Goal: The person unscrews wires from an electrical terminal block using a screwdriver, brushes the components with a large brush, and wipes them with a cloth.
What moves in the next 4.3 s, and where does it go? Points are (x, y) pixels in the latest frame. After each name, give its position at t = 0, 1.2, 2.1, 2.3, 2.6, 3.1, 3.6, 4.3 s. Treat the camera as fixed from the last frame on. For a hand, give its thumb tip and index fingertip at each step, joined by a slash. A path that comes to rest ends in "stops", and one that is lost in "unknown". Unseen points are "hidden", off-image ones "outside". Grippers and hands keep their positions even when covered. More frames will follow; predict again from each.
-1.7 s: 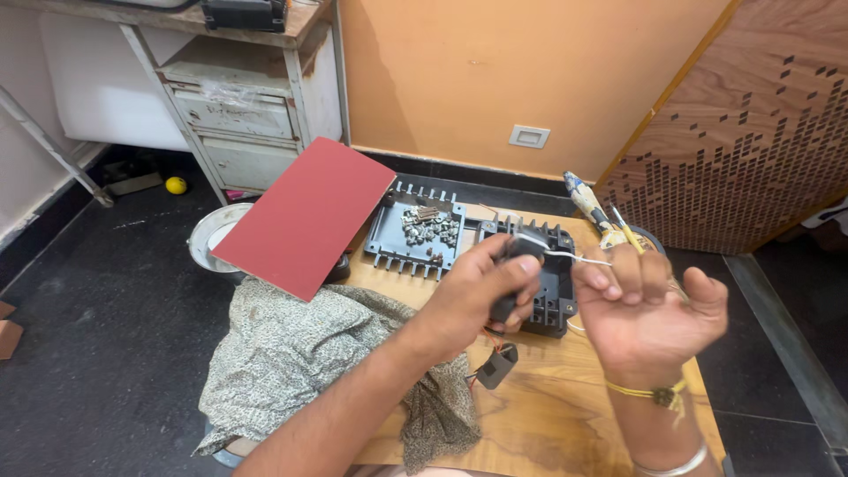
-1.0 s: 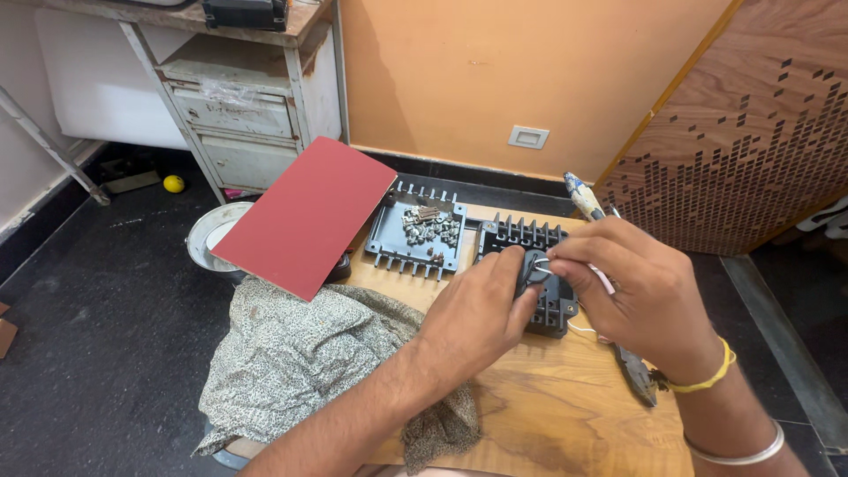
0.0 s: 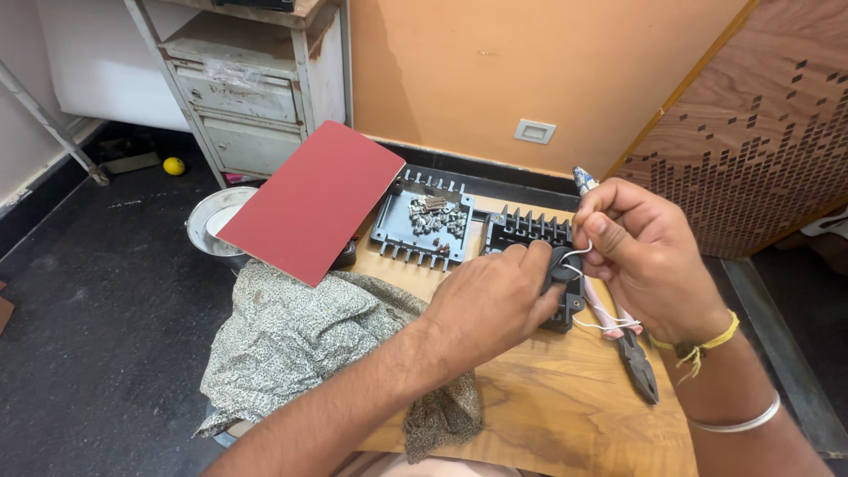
black three-hole coil block: (560, 266) (547, 276) (546, 272) (548, 273) (549, 274) (555, 264) (554, 269) (518, 246)
white wire: (578, 252) (554, 272) (563, 274) (569, 285) (573, 288) (574, 269) (580, 282) (560, 263)
left hand: (559, 295)/(530, 274) (545, 298)/(518, 278) (551, 291)/(525, 278) (554, 293)/(529, 283) (561, 291)/(536, 280) (559, 284)/(534, 271) (567, 282)/(542, 276) (545, 255)/(538, 250)
right hand: (590, 216)/(588, 222) (567, 252)/(571, 244) (578, 245)/(585, 245) (574, 253)/(582, 254) (567, 258)/(582, 258) (583, 238)/(600, 232) (578, 247)/(586, 246) (558, 273)/(574, 255)

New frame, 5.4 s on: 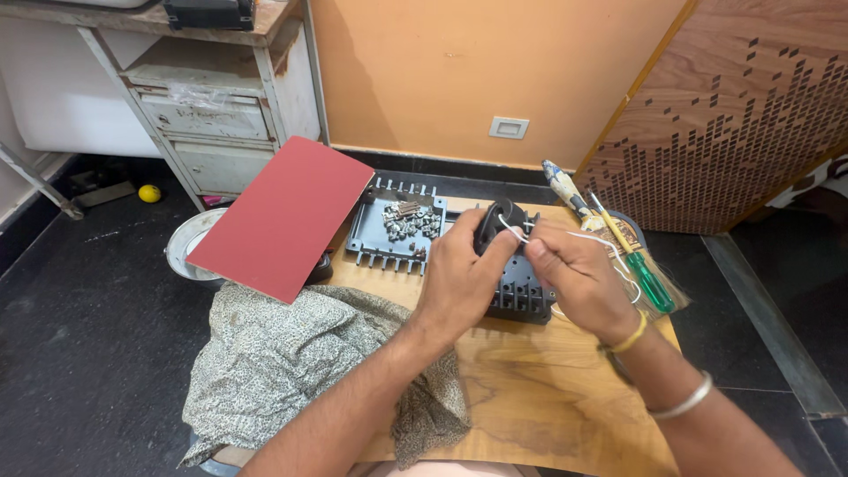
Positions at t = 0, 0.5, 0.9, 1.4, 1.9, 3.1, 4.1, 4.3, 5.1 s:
black three-hole coil block: (497, 227) (509, 234) (504, 228) (518, 251) (524, 248) (480, 262) (497, 278) (500, 282) (468, 248)
white wire: (526, 238) (537, 234) (536, 242) (503, 164) (511, 230) (599, 261) (606, 291) stops
green and yellow screwdriver: (631, 254) (631, 254) (631, 254) (631, 254) (631, 254) (631, 254) (631, 254) (631, 254) (646, 359)
left hand: (510, 231)/(499, 227) (520, 240)/(506, 219) (507, 242)/(490, 212) (527, 258)/(509, 240) (543, 259)/(539, 241) (485, 234)/(503, 249) (504, 252)/(520, 268) (509, 257)/(522, 274) (470, 219)/(492, 236)
right hand: (531, 244)/(545, 274) (569, 238)/(557, 272) (547, 252)/(564, 288) (526, 229)/(533, 212) (575, 228)/(553, 235) (617, 298)/(604, 284) (580, 300)/(592, 299) (597, 292)/(594, 274) (665, 384)/(664, 363)

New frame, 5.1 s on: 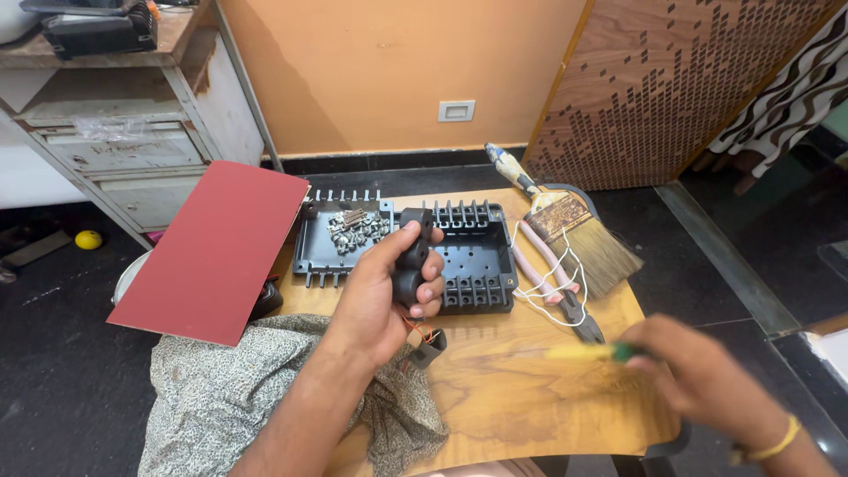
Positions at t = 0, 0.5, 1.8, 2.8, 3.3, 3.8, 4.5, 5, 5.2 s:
black three-hole coil block: (412, 257) (434, 259) (438, 254) (440, 245) (427, 224) (415, 232) (427, 247) (431, 249) (434, 248)
green and yellow screwdriver: (603, 351) (543, 363) (528, 366) stops
large paintbrush: (559, 216) (559, 216) (562, 217) (619, 153) (531, 222) (556, 233) (707, 119) (573, 221) (563, 226)
left hand: (408, 227)/(435, 239) (430, 228)/(458, 244) (431, 237)/(438, 235) (447, 264)/(439, 233) (441, 265)/(440, 241) (431, 257)/(428, 233) (427, 253)/(427, 235) (426, 255)/(432, 238) (430, 254)/(440, 243)
right hand: (636, 355)/(632, 333) (564, 381)/(570, 350) (578, 236)/(596, 207) (628, 191)/(658, 136) (556, 243)/(601, 189) (545, 281)/(544, 232) (711, 140)/(739, 104) (579, 210)/(568, 198) (574, 211)/(576, 196)

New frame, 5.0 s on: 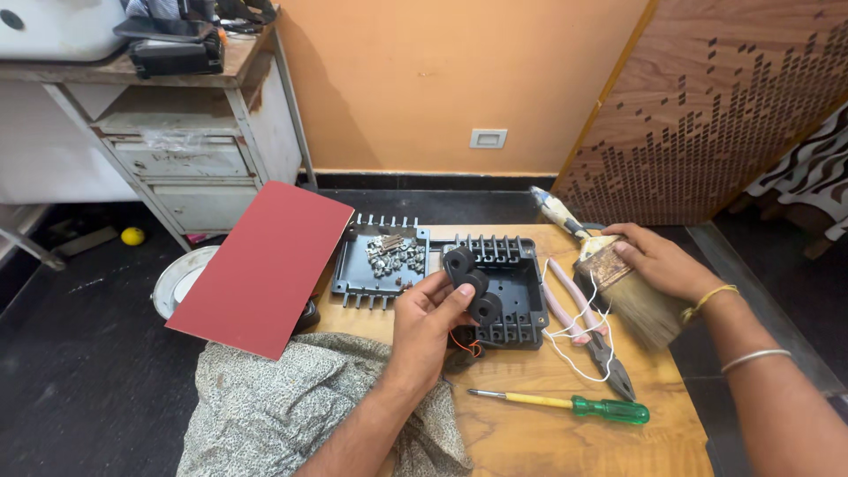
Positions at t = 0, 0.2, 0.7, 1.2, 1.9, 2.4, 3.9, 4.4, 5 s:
black three-hole coil block: (473, 284) (477, 283) (495, 298) (483, 296) (485, 293) (468, 305) (471, 308) (470, 306) (440, 307)
large paintbrush: (610, 262) (601, 267) (599, 278) stops
left hand: (469, 289)/(474, 273) (473, 289)/(482, 278) (476, 303)/(494, 288) (469, 299)/(482, 273) (484, 308)/(487, 261) (420, 282)/(463, 266) (443, 297)/(468, 278) (435, 286)/(464, 276) (397, 267)/(429, 273)
right hand: (616, 251)/(604, 238) (613, 254)/(615, 239) (501, 306)/(496, 283) (502, 290)/(492, 284) (486, 313)/(482, 271) (437, 317)/(468, 269) (460, 325)/(485, 280) (461, 322)/(486, 264) (562, 422)/(562, 397)

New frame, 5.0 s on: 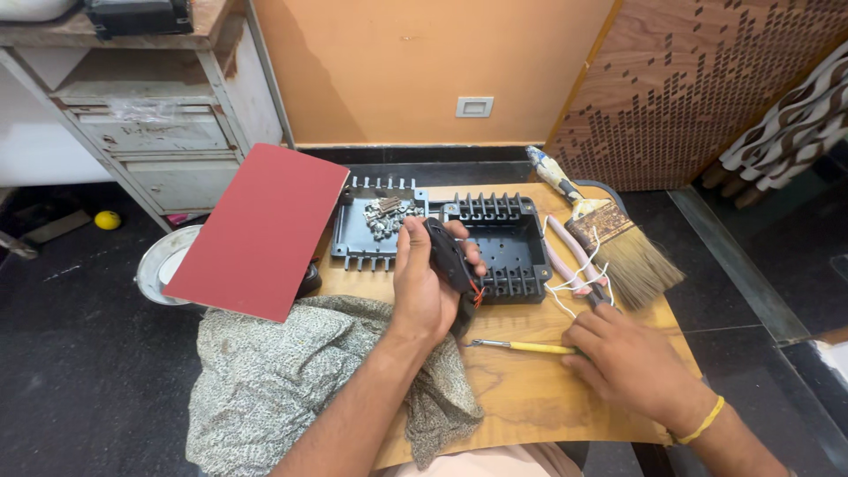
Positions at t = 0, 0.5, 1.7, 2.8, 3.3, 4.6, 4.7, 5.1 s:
black three-hole coil block: (449, 258) (445, 261) (438, 256) (468, 306) (459, 305) (469, 320) stops
green and yellow screwdriver: (562, 350) (602, 300) (451, 236) (491, 249) (450, 238) (498, 240) (493, 246) (493, 256)
left hand: (405, 220)/(436, 227) (404, 215)/(428, 232) (419, 205)/(437, 220) (498, 251)/(492, 227) (477, 235)/(475, 238) (509, 257)/(514, 282) (509, 254)/(515, 278) (512, 264)/(513, 285)
right hand: (566, 364)/(565, 341) (605, 316)/(593, 314) (560, 273)/(564, 254) (588, 129)/(565, 173) (490, 212)/(480, 191) (535, 203)/(517, 191) (525, 228)/(507, 212) (522, 245)/(501, 226)

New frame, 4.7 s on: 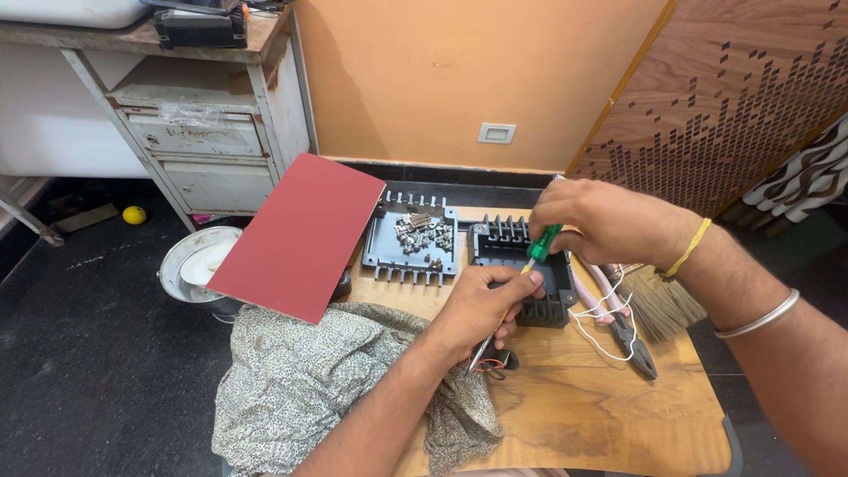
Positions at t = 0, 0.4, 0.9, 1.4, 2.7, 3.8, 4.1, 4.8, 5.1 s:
black three-hole coil block: (493, 338) (489, 342) (472, 319) (466, 281) (465, 264) (449, 270) (446, 269) (454, 261) (454, 268)
green and yellow screwdriver: (530, 265) (530, 275) (579, 241) (566, 264) (570, 325) (541, 341) (537, 337) (551, 314) (532, 312)
left hand: (537, 276)/(540, 300) (539, 286)/(537, 307) (494, 235)/(517, 268) (475, 235)/(479, 243) (413, 222)/(459, 218) (404, 229)/(432, 241) (419, 241)/(429, 244) (442, 266)/(431, 241) (424, 250)/(432, 245)
right hand: (553, 253)/(537, 236) (551, 269)/(531, 249) (610, 232)/(599, 221) (599, 273)/(596, 261) (603, 358)/(595, 328) (573, 385)/(558, 346) (565, 380)/(554, 338) (570, 336)/(560, 305) (536, 327)/(550, 328)

